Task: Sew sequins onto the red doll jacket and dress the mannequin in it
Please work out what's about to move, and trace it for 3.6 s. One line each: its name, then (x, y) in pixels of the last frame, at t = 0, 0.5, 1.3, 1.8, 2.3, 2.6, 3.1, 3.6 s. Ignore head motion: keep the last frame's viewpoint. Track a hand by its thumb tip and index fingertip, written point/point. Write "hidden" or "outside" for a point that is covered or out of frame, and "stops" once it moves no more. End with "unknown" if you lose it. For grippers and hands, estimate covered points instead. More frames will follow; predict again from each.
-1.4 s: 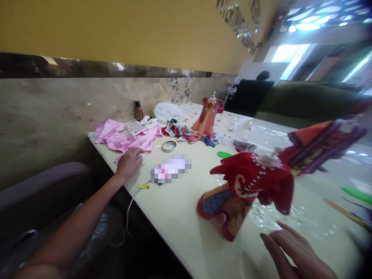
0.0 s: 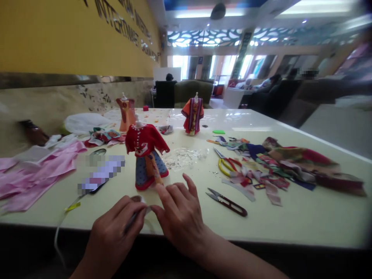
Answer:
roll of tape: (135, 211) (146, 202) (157, 207) (167, 205) stops
black thread snips: (228, 203) (228, 203) (221, 194) (197, 206) (190, 212) (189, 211) (188, 211) (185, 211)
right hand: (157, 204)/(155, 192) (160, 208)/(159, 214) (236, 205)/(228, 204) (204, 215)/(195, 196) (194, 229)/(186, 204) (196, 218)/(182, 209) (194, 215)/(185, 214) (191, 218)/(183, 215)

